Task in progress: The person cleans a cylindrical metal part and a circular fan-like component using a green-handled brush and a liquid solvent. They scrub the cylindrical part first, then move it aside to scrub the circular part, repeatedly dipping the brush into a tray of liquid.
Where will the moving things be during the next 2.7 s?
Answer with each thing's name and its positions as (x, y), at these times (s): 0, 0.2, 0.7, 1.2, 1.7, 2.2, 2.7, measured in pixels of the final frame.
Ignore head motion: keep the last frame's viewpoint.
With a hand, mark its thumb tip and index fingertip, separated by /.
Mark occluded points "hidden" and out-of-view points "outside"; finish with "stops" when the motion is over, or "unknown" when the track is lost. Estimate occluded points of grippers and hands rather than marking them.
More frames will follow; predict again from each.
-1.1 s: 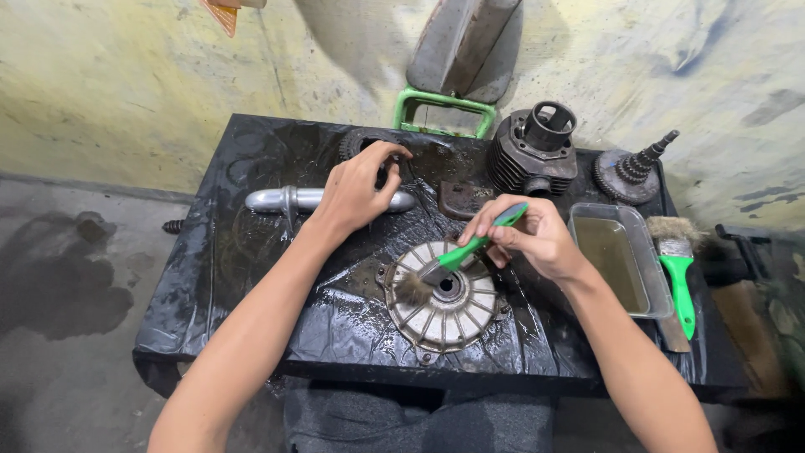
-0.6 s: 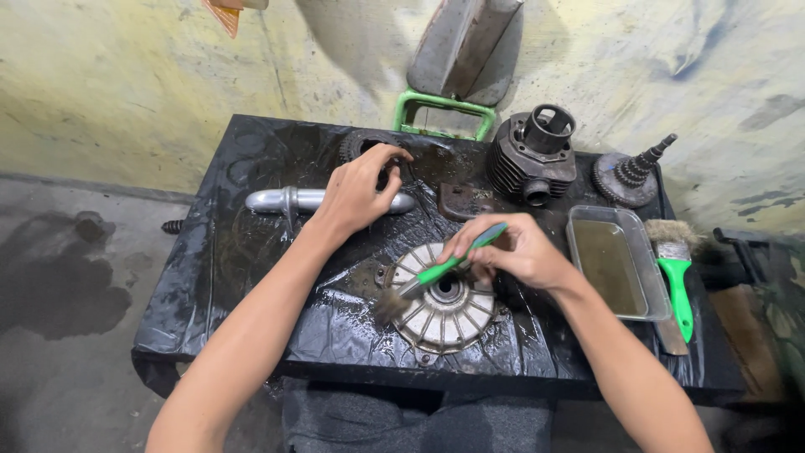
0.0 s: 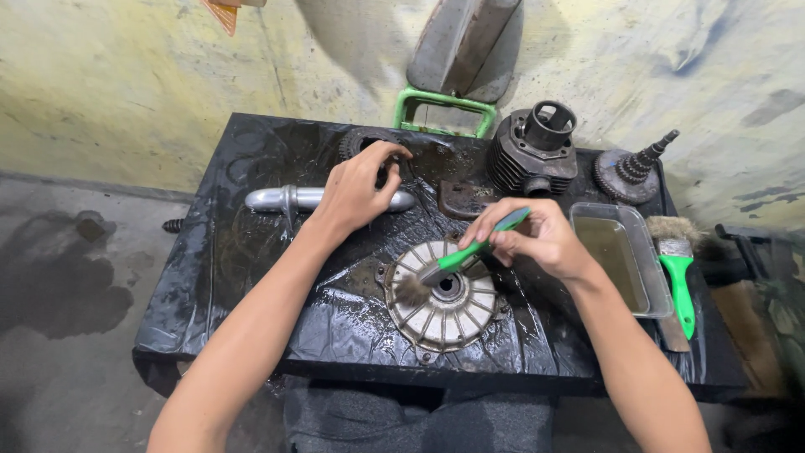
small green-handled brush: (463, 254) (437, 270) (444, 278) (462, 269) (471, 261) (457, 287) (464, 288)
right hand: (490, 237)/(478, 239) (463, 253)/(454, 255) (466, 260)/(457, 261) (489, 253)/(480, 254) (496, 246)/(486, 247) (480, 263)/(470, 265) (489, 264)/(480, 270)

